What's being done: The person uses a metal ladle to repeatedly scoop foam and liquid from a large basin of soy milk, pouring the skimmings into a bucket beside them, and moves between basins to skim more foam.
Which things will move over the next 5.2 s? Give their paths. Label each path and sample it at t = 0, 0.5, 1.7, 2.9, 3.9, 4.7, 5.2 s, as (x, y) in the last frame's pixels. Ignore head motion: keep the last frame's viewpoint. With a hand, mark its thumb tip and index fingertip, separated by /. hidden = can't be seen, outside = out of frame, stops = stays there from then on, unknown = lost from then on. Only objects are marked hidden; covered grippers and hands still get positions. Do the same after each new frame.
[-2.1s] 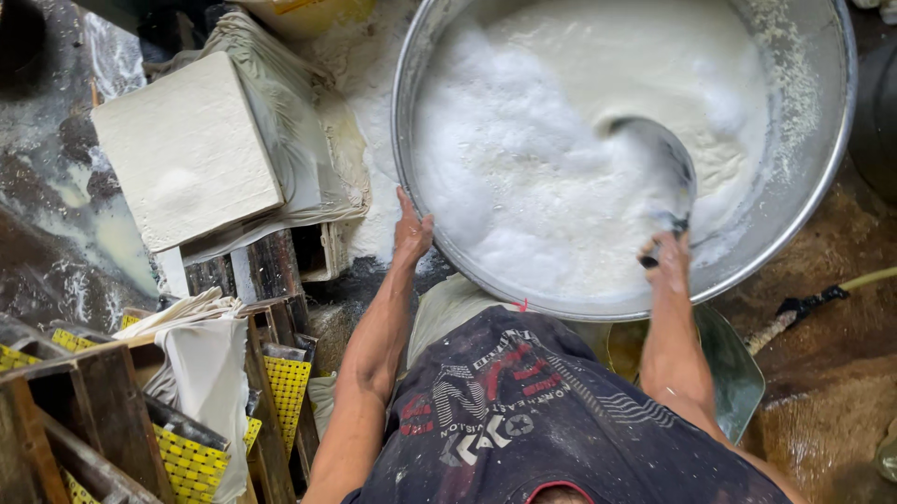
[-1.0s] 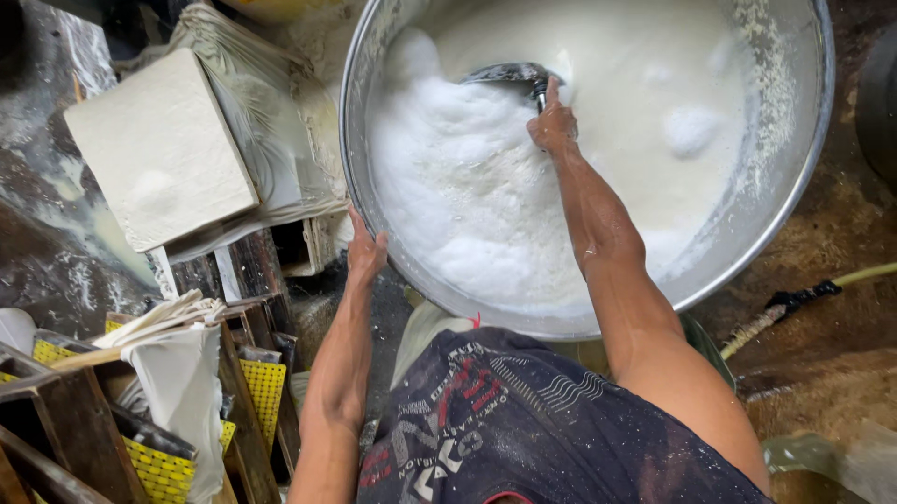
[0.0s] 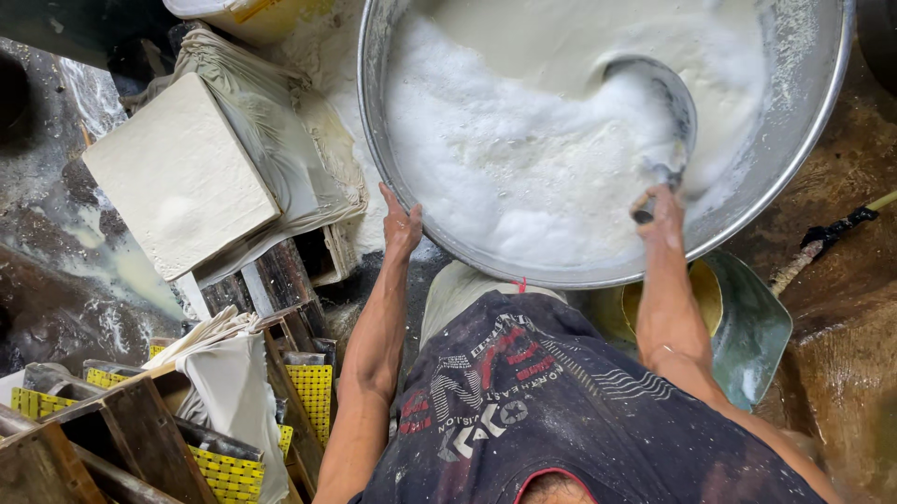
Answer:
wide metal ladle: (659, 119) outside (650, 109) (480, 3) (630, 157) (695, 373) outside
left hand: (420, 201)/(373, 173) (415, 206)/(369, 180) (427, 192)/(380, 168) (416, 209)/(371, 183) (431, 198)/(431, 207) (432, 265)/(430, 235) (519, 344)/(523, 331)
right hand: (648, 179)/(648, 181) (577, 37)/(584, 31) (657, 145)/(692, 104) (513, 34)/outside (613, 194)/(658, 150) (587, 470)/(648, 457) outside

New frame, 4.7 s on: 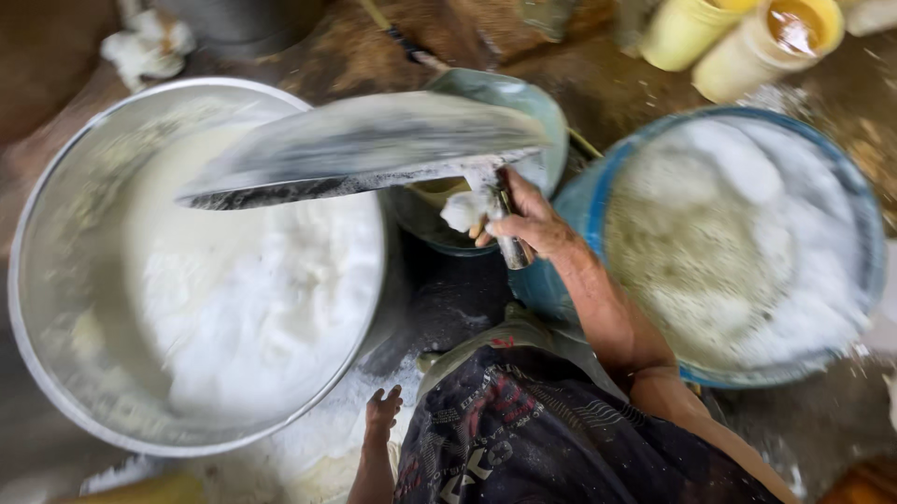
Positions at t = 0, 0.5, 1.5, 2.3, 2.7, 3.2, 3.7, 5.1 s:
wide metal ladle: (378, 154) (741, 201) (617, 177) (404, 103) (719, 142) (710, 216) (656, 159) (762, 198)
left hand: (404, 377)/(384, 380) (476, 288)/(470, 284) (367, 272)/(350, 267) (338, 246)/(338, 252) (439, 211)/(405, 201) (498, 234)/(468, 221) (418, 268)/(385, 256) (463, 230)/(437, 208)
right hand: (495, 225)/(478, 176) (753, 258)/(784, 245) (662, 247)/(671, 259) (466, 176)/(469, 169) (698, 207)/(713, 199) (682, 276)/(678, 286) (689, 240)/(689, 248) (749, 254)/(763, 252)

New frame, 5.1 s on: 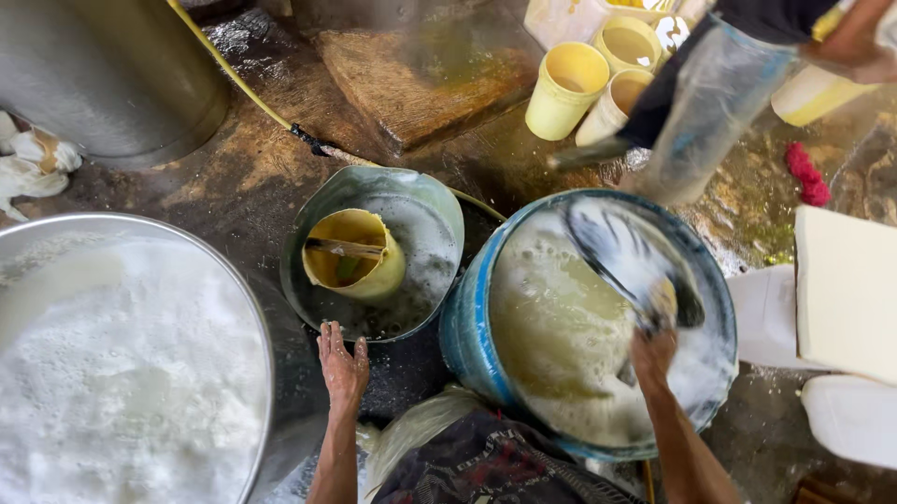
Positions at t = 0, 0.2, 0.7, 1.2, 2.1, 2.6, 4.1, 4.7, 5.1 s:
wide metal ladle: (635, 266) (644, 290) (582, 258) (413, 257) (100, 259) (7, 402) (172, 299) (8, 424) (20, 485)
left hand: (362, 339)/(332, 320) (376, 342)/(347, 325) (310, 379)/(273, 374) outside outside outside outside outside outside
right hand: (636, 320)/(649, 316) (617, 356)/(630, 364) (597, 324)/(596, 334) (464, 305)/(466, 319) (157, 267)/(155, 253) (46, 379)/(61, 365) (217, 296)/(223, 293) (50, 405)/(62, 401) (42, 467)/(12, 445)

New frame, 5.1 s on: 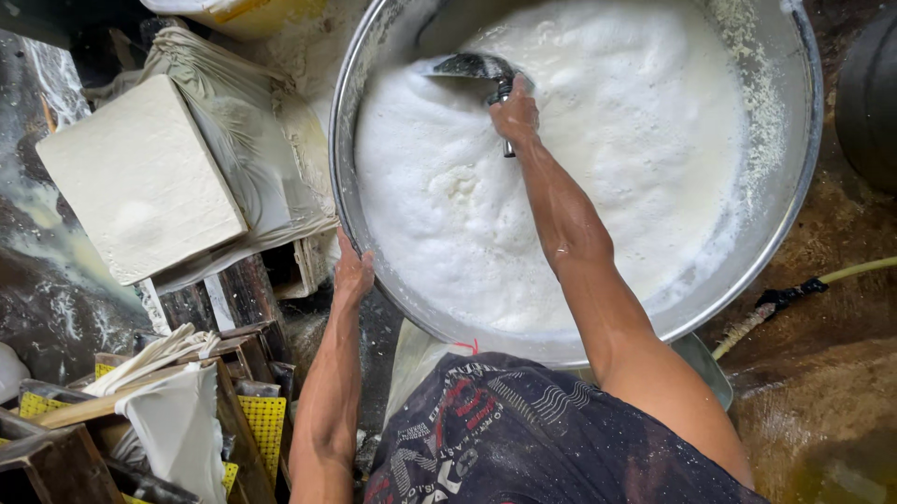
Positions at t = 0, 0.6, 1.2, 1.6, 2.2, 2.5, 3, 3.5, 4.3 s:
wide metal ladle: (476, 71) (559, 171) (607, 226) (575, 118) (475, 89) (522, 125) (612, 201) (597, 174) (484, 86)
right hand: (488, 95)/(520, 57) (564, 196)/(607, 162) (593, 268)/(592, 274) (562, 165)/(559, 174) (494, 116)/(519, 65) (525, 149)/(561, 101) (618, 234)/(644, 216) (586, 222)/(584, 233) (504, 113)/(525, 81)

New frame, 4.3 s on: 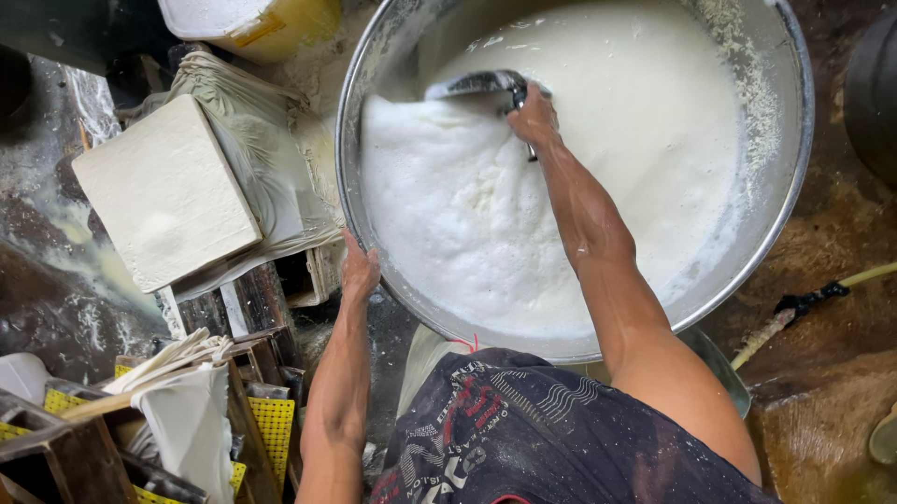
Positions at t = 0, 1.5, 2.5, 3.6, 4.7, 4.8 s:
wide metal ladle: (488, 87) (559, 114) (536, 140) (560, 116) (553, 172) (564, 190)
left hand: (375, 249)/(337, 224) (378, 244)/(342, 219) (380, 242)/(341, 214) (379, 243)/(343, 216) (387, 237)/(364, 218) (388, 240)/(379, 223)
right hand: (507, 111)/(526, 81) (557, 160)/(553, 164) (548, 164)/(575, 120) (559, 169)/(554, 179) (560, 196)/(592, 166) (568, 213)/(606, 184)

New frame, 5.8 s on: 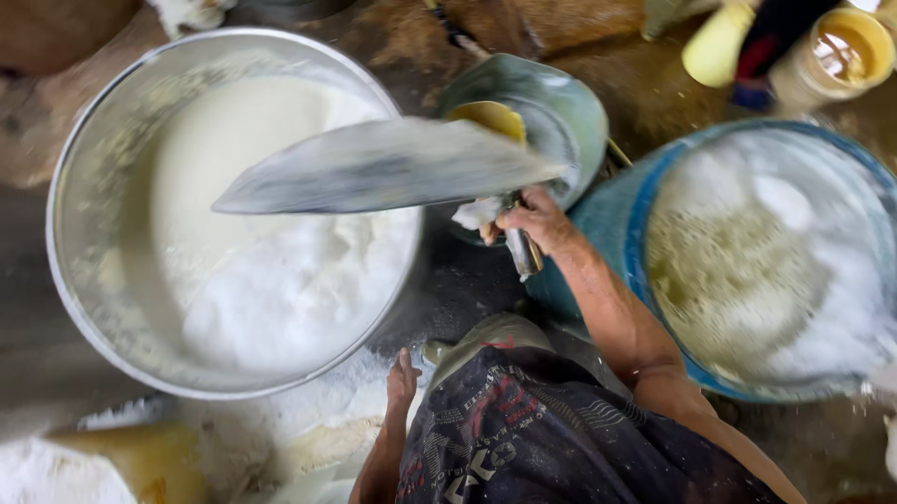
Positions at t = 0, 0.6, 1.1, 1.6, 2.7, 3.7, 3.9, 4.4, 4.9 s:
wide metal ladle: (399, 168) (778, 231) (737, 237) (683, 168) (665, 111) (732, 176) (685, 146) (459, 162) (524, 75)
left hand: (406, 339)/(415, 354) (519, 279)/(505, 284) (517, 261)/(501, 249) (417, 257)/(397, 246) (522, 233)/(516, 209) (526, 224)/(512, 203) (445, 244)/(424, 229) (403, 284)/(384, 275) (489, 227)/(479, 205)
right hand: (496, 219)/(484, 197) (776, 278)/(804, 284) (714, 290)/(704, 296) (713, 254)/(709, 269) (624, 175)/(627, 172) (722, 253)/(721, 261) (693, 227)/(695, 237) (506, 210)/(515, 218) (544, 160)/(544, 160)

